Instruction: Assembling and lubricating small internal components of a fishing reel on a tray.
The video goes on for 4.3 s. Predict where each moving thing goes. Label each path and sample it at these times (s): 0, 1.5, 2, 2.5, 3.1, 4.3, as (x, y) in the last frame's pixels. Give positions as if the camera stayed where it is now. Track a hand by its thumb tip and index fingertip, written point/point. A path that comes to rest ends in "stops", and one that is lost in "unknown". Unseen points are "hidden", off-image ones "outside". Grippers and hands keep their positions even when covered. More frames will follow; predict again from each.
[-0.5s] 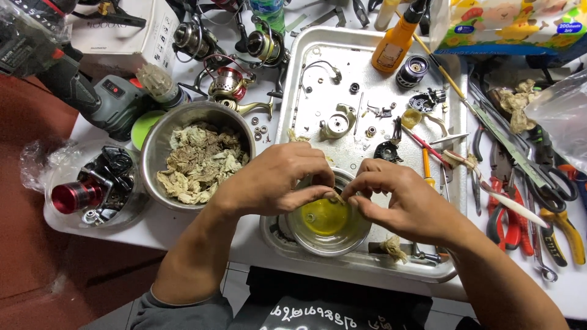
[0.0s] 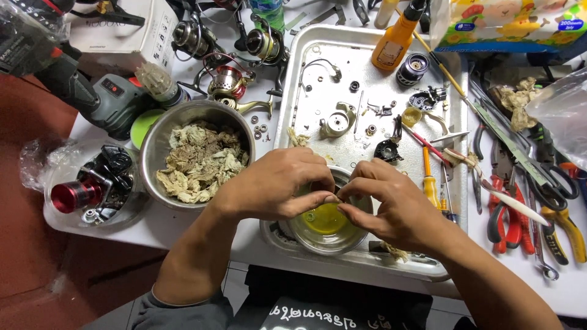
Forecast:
small brass pinion shaft: (332, 198) (332, 178) (336, 188) (339, 189) (338, 190) (368, 184)
crumpled stained tissue wad: (396, 251) (396, 251) (396, 251) (404, 224) (393, 252) (393, 252)
left hand: (329, 194)/(328, 194) (333, 183)/(326, 176) (331, 191)/(326, 183) (332, 191)/(327, 183) (334, 195)/(330, 184) (361, 197)/(362, 186)
right hand: (339, 209)/(344, 206) (360, 198)/(360, 180) (400, 218)/(405, 209) (409, 236)/(414, 229) (404, 221)/(404, 218) (402, 209)/(403, 208)

